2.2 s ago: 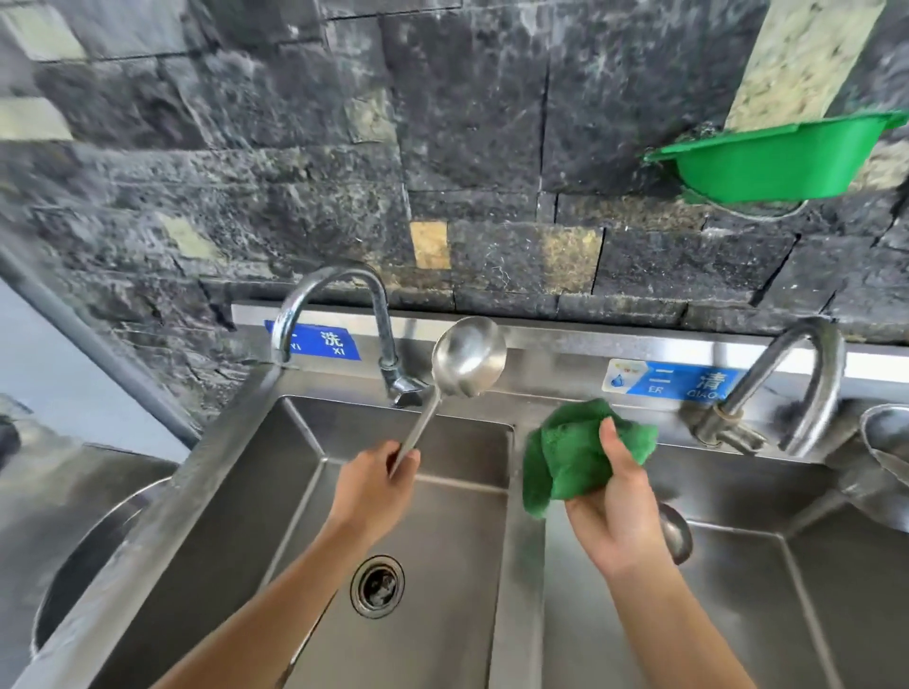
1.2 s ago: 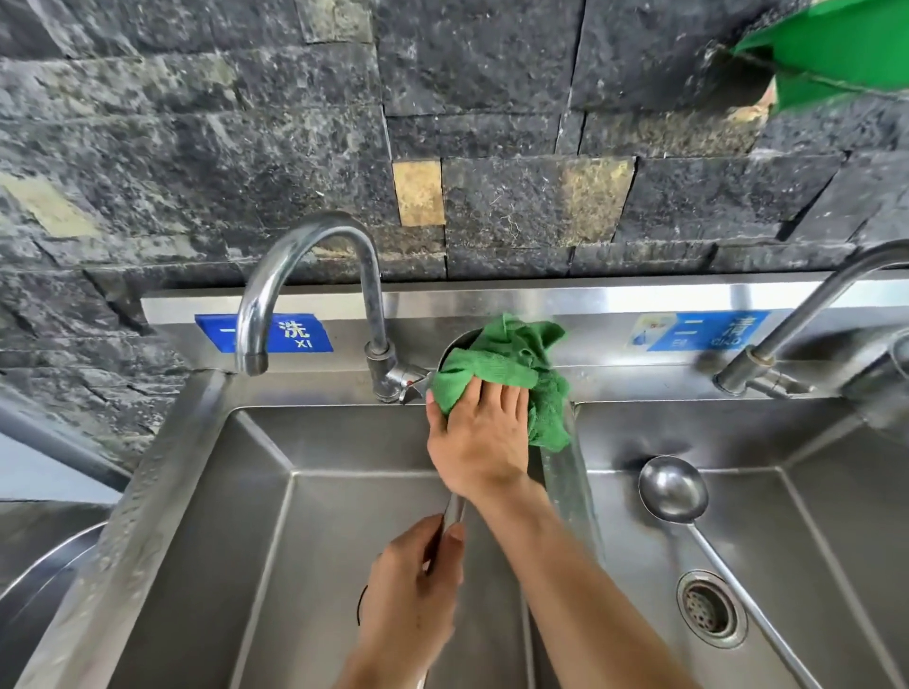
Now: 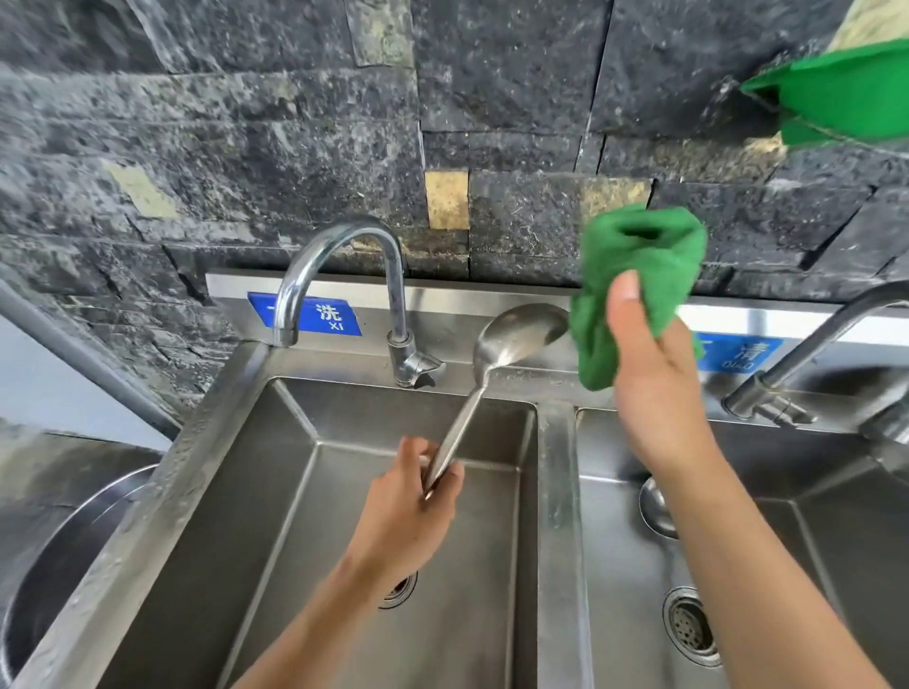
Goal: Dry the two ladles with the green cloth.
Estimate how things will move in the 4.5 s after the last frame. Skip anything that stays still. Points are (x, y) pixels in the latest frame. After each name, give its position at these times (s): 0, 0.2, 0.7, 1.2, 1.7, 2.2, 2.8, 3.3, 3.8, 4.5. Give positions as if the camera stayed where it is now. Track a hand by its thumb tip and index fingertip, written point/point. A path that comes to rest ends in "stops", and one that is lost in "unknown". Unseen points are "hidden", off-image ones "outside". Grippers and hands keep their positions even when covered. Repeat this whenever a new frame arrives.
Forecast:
steel ladle with light wooden handle: (454, 433) (463, 416) (464, 421) (471, 423) (488, 427) (497, 417) (508, 423) (526, 410) (537, 427) (501, 422)
green cloth: (636, 277) (530, 326) (600, 326) (594, 319) (569, 310) (587, 291) (532, 376) (537, 372) (608, 276) (511, 275)
left hand: (459, 463)/(444, 464) (461, 429)/(433, 469) (467, 433)/(432, 467) (486, 426)/(455, 465) (482, 454)/(449, 495) (497, 437)/(468, 492) (510, 453)/(526, 464) (517, 448)/(532, 464) (513, 481)/(514, 526) (480, 532)/(482, 570)
right hand: (618, 278)/(573, 304) (490, 325)/(501, 323) (483, 340)/(501, 336) (499, 363)/(499, 333) (560, 309)/(547, 310) (638, 227)/(580, 276) (523, 328)/(511, 369) (535, 330)/(517, 369) (644, 204)/(610, 226) (522, 206)/(507, 224)

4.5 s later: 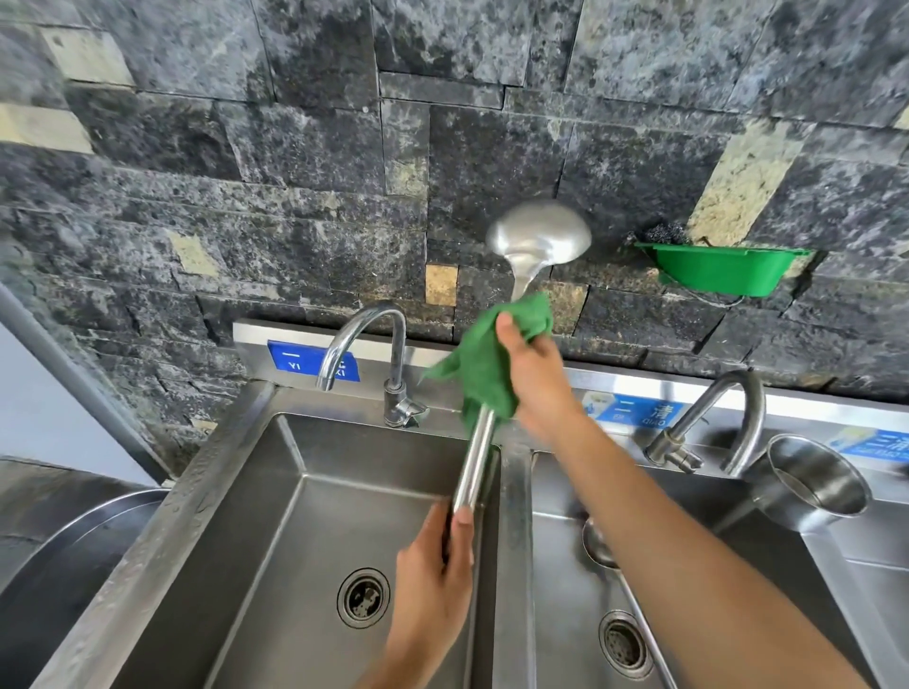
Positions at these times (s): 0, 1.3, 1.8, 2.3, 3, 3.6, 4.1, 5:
steel ladle with light wooden handle: (479, 448) (444, 469) (437, 467) (529, 510) (617, 578) (591, 614) (581, 622) (573, 618)
green cloth: (489, 358) (604, 616) (610, 615) outside outside outside (587, 685) outside
left hand: (465, 511)/(463, 541) (328, 372)/(356, 381) (309, 353)/(332, 378) (401, 357)/(444, 391) (629, 586)/(623, 602) (597, 611)/(595, 609) (587, 605)/(583, 599) (573, 609)/(577, 605)
right hand: (497, 319)/(487, 327) (564, 593)/(556, 577) (562, 615)/(549, 586) outside/(787, 628) (615, 660)/(610, 659) (577, 643)/(575, 644) (569, 638)/(566, 636) (560, 643)/(561, 646)

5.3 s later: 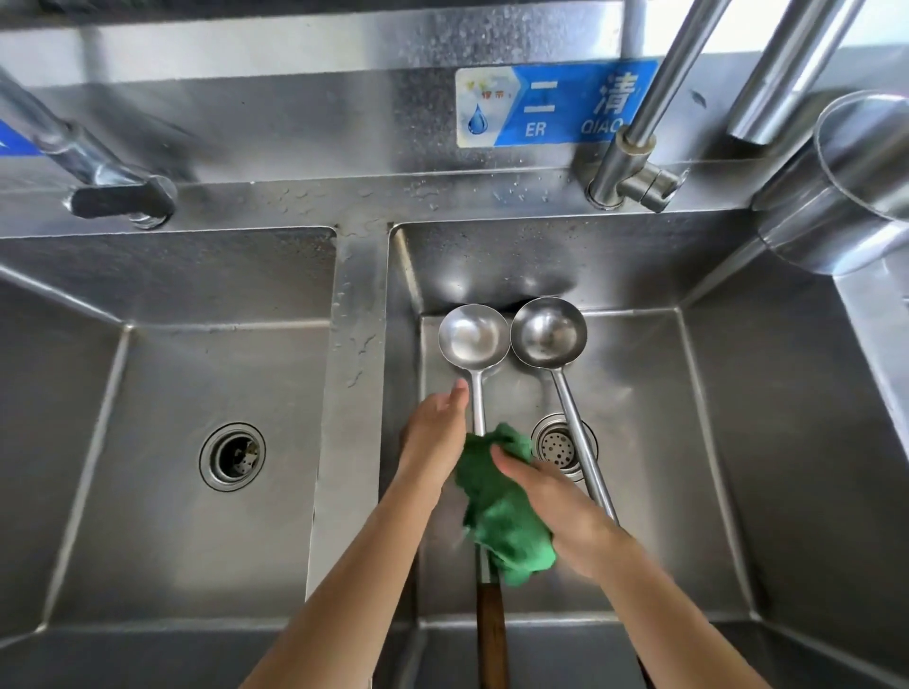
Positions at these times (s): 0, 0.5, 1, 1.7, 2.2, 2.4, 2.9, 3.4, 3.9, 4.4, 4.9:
steel ladle with light wooden handle: (480, 433) (480, 433) (480, 433) (480, 433) (480, 433) (480, 433) (480, 433) (480, 433) (477, 456) (480, 479) (550, 543)
steel ladle with dark wooden handle: (584, 452) (584, 452) (584, 452) (584, 452) (584, 452) (584, 452) (597, 473) (506, 462) (482, 464) (482, 474) (549, 524)
green cloth: (503, 504) (500, 448) (400, 417) (362, 438) stops
left hand: (462, 379)/(465, 417) (484, 427)/(485, 405) (356, 524)/(393, 372) (306, 440)/(305, 412) (277, 417)/(281, 366) (423, 359)/(430, 337) (598, 447)/(593, 450) (509, 429)/(506, 429) (490, 402)/(485, 414) (483, 395)/(487, 413) (548, 408)/(551, 430)
right hand: (486, 447)/(471, 460) (563, 358)/(496, 378) (438, 307)/(360, 342) (409, 389)/(416, 403) (424, 442)/(431, 447) (584, 501)/(596, 490) (613, 518)/(596, 518) (514, 499)/(503, 492) (476, 502)/(475, 486) (466, 471)/(463, 483) (540, 510)/(530, 509)

